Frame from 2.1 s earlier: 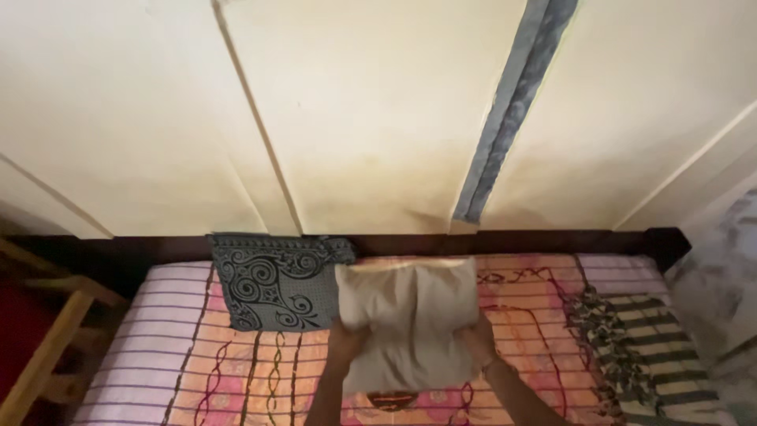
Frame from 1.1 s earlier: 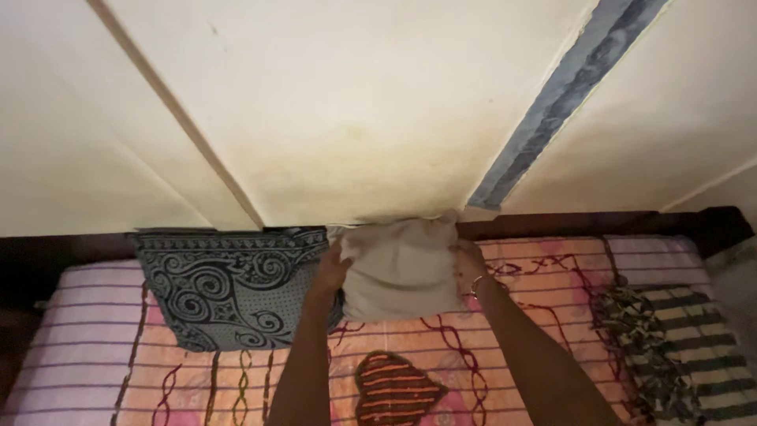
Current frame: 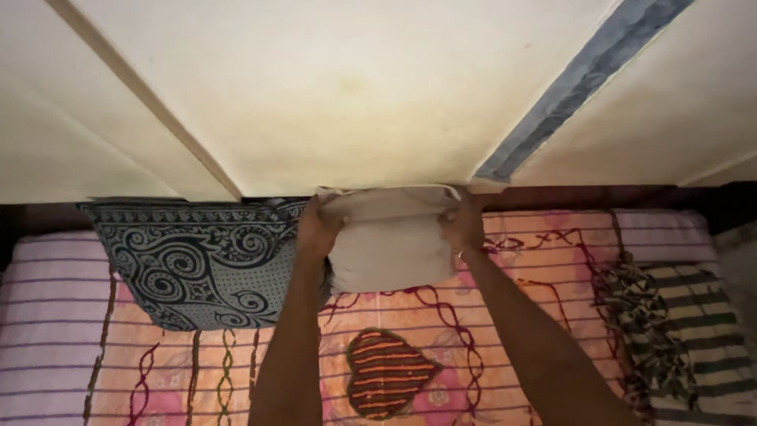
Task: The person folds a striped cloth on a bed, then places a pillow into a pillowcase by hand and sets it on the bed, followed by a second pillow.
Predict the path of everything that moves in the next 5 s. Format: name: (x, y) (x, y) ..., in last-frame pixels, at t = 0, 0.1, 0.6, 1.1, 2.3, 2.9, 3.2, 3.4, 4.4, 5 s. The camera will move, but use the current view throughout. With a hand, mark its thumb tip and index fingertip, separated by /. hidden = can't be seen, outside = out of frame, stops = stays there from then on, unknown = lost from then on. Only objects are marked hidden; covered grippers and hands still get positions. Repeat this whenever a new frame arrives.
small beige pillow: (390, 239) (387, 237) (386, 238) (385, 250) (386, 258) (388, 240) (391, 233) (390, 243) (393, 234) (395, 237)
left hand: (344, 217)/(319, 193) (334, 217)/(318, 201) (332, 217)/(311, 198) (333, 228)/(313, 211) (332, 224)/(330, 217) (343, 236)/(338, 197) (349, 236)/(341, 194) (351, 235)/(332, 200) (347, 236)/(325, 227) (337, 235)/(329, 220)
right hand: (443, 216)/(452, 189) (439, 216)/(451, 192) (440, 215)/(450, 210) (437, 224)/(444, 205) (449, 206)/(449, 206) (436, 226)/(438, 201) (433, 223)/(435, 195) (431, 225)/(434, 203) (427, 229)/(443, 209) (436, 225)/(446, 211)

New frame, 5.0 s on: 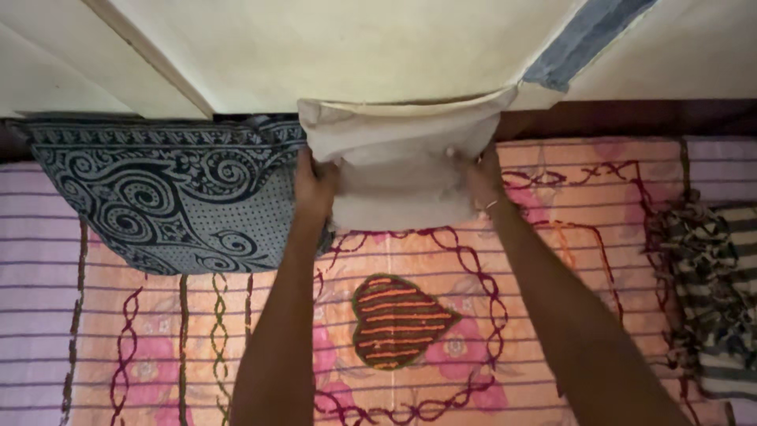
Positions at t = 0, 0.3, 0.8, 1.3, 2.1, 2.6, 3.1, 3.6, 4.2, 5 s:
small beige pillow: (402, 166) (399, 166) (400, 163) (390, 154) (394, 148) (394, 148) (394, 148) hidden hidden hidden
left hand: (333, 162)/(323, 146) (325, 156)/(311, 138) (319, 163)/(317, 148) (328, 181)/(306, 149) (344, 273)/(316, 239) outside outside outside outside unknown
right hand: (451, 149)/(464, 132) (475, 134)/(483, 116) (479, 122)/(475, 112) (453, 158)/(459, 136) (411, 270)/(423, 219) outside outside outside outside unknown

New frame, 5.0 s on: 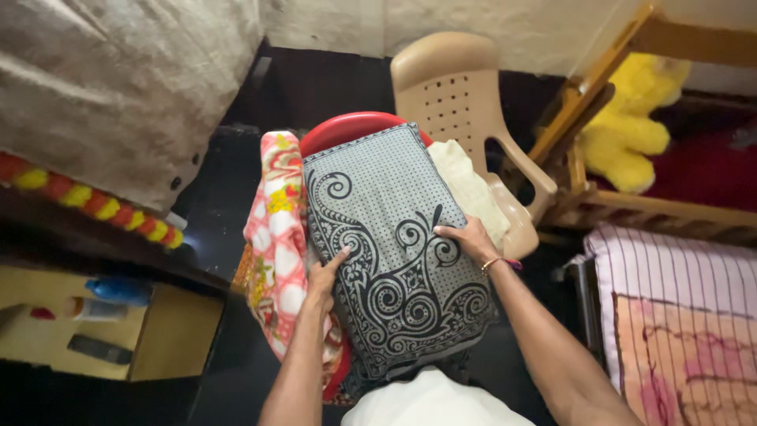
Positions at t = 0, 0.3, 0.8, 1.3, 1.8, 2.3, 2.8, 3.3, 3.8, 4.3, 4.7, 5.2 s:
gray pillow with black swirl pattern: (395, 246) (395, 246) (395, 237) (379, 228) (392, 246) (383, 246) (378, 215) (378, 247) (419, 313) (559, 425) outside outside
left hand: (347, 251)/(343, 248) (347, 254)/(347, 243) (347, 250)/(343, 245) (351, 264)/(326, 256) (358, 295)/(332, 281) (335, 231)/(309, 221) (333, 214)/(333, 213) (351, 243)/(334, 226) (381, 291)/(365, 277) (491, 351)/(485, 331) (626, 425)/(618, 404) (692, 383)/(680, 363)
right hand: (438, 230)/(446, 221) (457, 245)/(454, 232) (442, 253)/(456, 232) (438, 276)/(459, 259) (454, 284)/(454, 279) (448, 232)/(460, 218) (424, 205)/(448, 193) (427, 244)/(444, 227) (473, 300)/(484, 272) (596, 412)/(611, 383) outside outside

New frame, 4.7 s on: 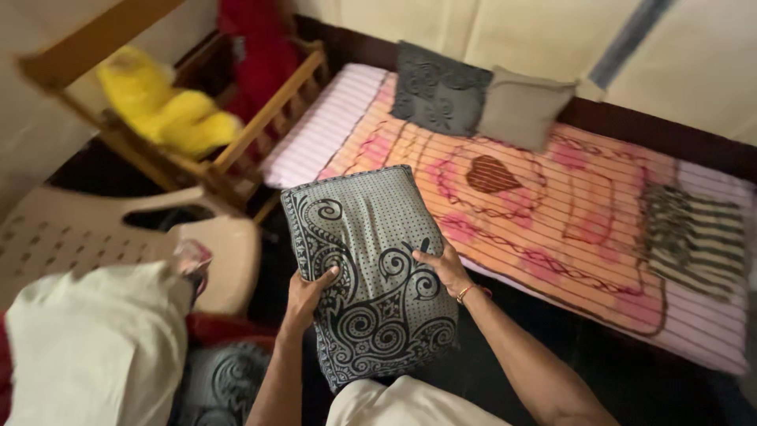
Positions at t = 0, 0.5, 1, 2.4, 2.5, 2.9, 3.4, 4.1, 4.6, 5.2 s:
gray pillow with black swirl pattern: (373, 272) (380, 236) (361, 208) (332, 96) (335, 91) (350, 124) (350, 130) (357, 143) (353, 134) (362, 138)
left hand: (336, 271)/(330, 264) (345, 208)/(340, 204) (330, 176)/(324, 175) (310, 52)/(305, 38) (312, 46)/(305, 28) (321, 105)/(317, 96) (321, 118)/(315, 120) (338, 98)/(323, 100) (324, 105)/(315, 105) (329, 105)/(331, 110)
right hand: (415, 254)/(419, 231) (415, 206)/(419, 197) (393, 176)/(397, 172) (354, 66)/(365, 71) (356, 61)/(367, 66) (364, 117)/(377, 118) (362, 122)/(372, 122) (380, 113)/(388, 118) (369, 122)/(378, 118) (325, 80)/(325, 67)

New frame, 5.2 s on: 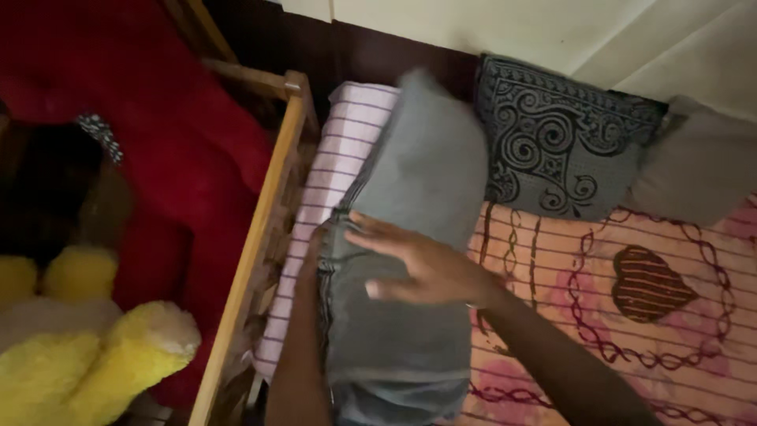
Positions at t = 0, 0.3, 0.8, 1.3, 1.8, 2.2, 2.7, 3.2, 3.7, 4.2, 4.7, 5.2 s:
left hand: (343, 231)/(340, 226) (336, 259)/(325, 246) (351, 291)/(337, 268) (356, 277)/(342, 255) (359, 284)/(351, 261) (370, 289)/(349, 262) (375, 284)/(360, 257) (384, 290)/(366, 260) (384, 305)/(374, 278) (401, 287)/(388, 259) (397, 294)/(384, 261) (401, 225)/(385, 196)
right hand: (377, 294)/(358, 236) (397, 272)/(403, 238) (389, 190)/(398, 162) (378, 260)/(366, 228) (383, 276)/(373, 246) (371, 256)/(359, 229) (360, 247)/(344, 223) (373, 253)/(363, 226) (396, 347)/(393, 313) (406, 293)/(400, 264) (359, 182)/(367, 153) (390, 234)/(386, 203)

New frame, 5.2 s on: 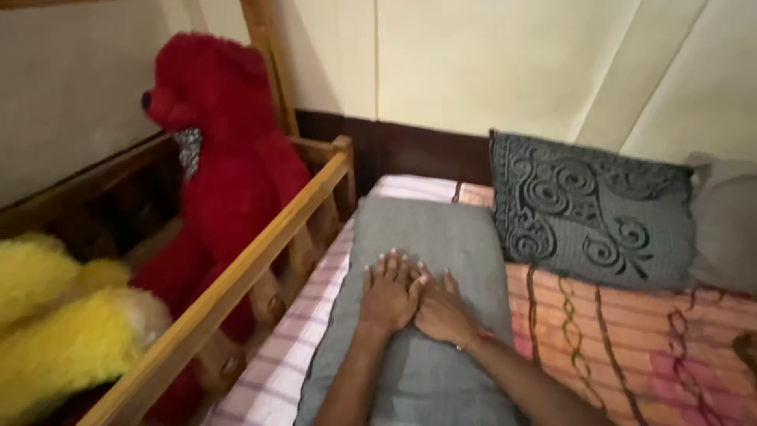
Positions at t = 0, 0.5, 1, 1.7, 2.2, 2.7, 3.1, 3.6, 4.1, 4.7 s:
gray pillow with black swirl pattern: (420, 308) (420, 308) (420, 308) (440, 348) (415, 337) (401, 311) (434, 346) (437, 353) (411, 343) (409, 339)
left hand: (421, 282)/(404, 258) (413, 266)/(399, 244) (427, 329)/(402, 291) (386, 339)/(352, 323) (381, 249)/(365, 227) (464, 294)/(461, 282) (517, 351)/(500, 338) (388, 325)/(373, 298) (355, 337)/(327, 317) (330, 356)/(301, 352)
right hand: (410, 307)/(405, 272) (412, 251)/(422, 232) (422, 325)/(425, 290) (472, 320)/(495, 297) (476, 269)/(458, 267) (445, 288)/(420, 288) (506, 306)/(480, 306) (464, 277)/(477, 263) (471, 267)/(460, 276) (475, 282)/(475, 276)

